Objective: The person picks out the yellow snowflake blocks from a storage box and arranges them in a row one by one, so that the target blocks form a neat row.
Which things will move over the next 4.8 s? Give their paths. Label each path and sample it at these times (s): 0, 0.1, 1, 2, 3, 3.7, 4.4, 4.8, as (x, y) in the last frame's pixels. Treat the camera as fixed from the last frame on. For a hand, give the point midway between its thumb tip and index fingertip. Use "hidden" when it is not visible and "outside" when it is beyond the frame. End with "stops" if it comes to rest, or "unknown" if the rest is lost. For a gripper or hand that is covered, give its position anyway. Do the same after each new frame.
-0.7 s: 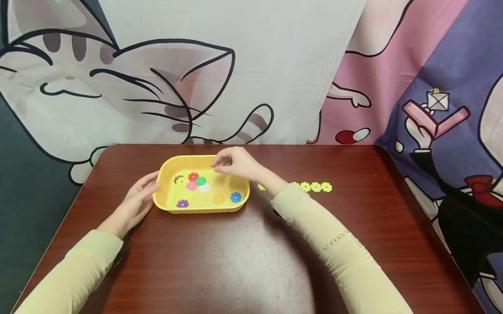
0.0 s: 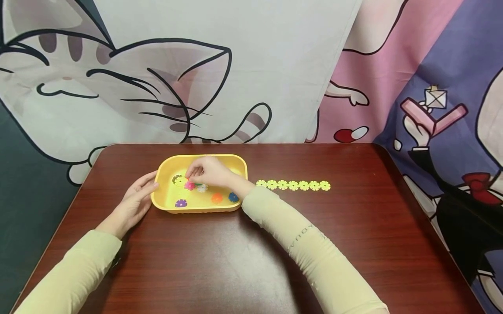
yellow snowflake block: (184, 194) (184, 194) (184, 193) (185, 189) (219, 169) (257, 157) (304, 159) (326, 166)
right hand: (186, 180) (184, 182) (181, 193) (181, 186) (217, 164) (256, 153) (305, 156) (328, 163)

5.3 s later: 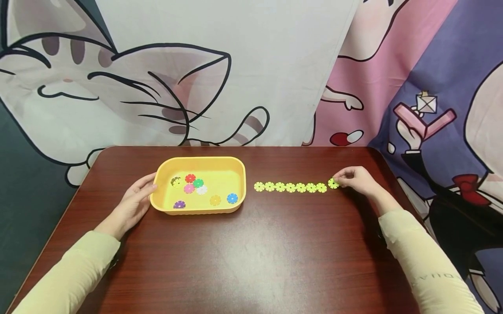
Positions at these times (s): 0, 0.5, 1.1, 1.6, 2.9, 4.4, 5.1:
right hand: (335, 180) (334, 184) (334, 185) (334, 184) (281, 168) (212, 169) (189, 180)

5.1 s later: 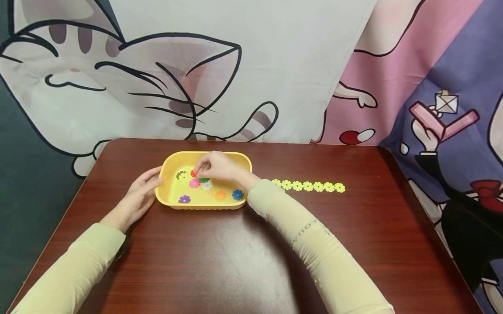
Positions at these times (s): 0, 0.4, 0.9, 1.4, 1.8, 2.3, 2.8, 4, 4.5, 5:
yellow snowflake block: (183, 176) (183, 176) (184, 176) (184, 177) (186, 178) (188, 179) (189, 180) (246, 162) (272, 160) (302, 161)
right hand: (194, 176) (185, 176) (181, 178) (181, 179) (182, 181) (184, 181) (184, 178) (243, 159) (271, 155) (303, 157)

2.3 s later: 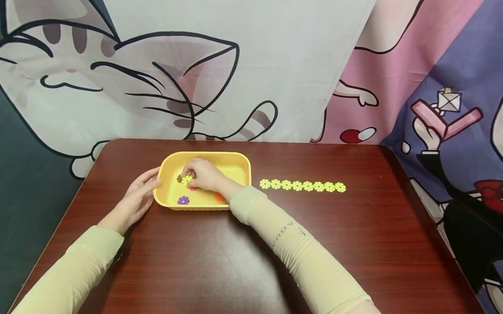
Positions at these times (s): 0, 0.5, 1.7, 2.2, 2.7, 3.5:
yellow snowflake block: (187, 180) (187, 181) (245, 163) (271, 160) (302, 160) (347, 177)
right hand: (183, 182) (183, 179) (242, 159) (270, 155) (302, 157) (350, 174)

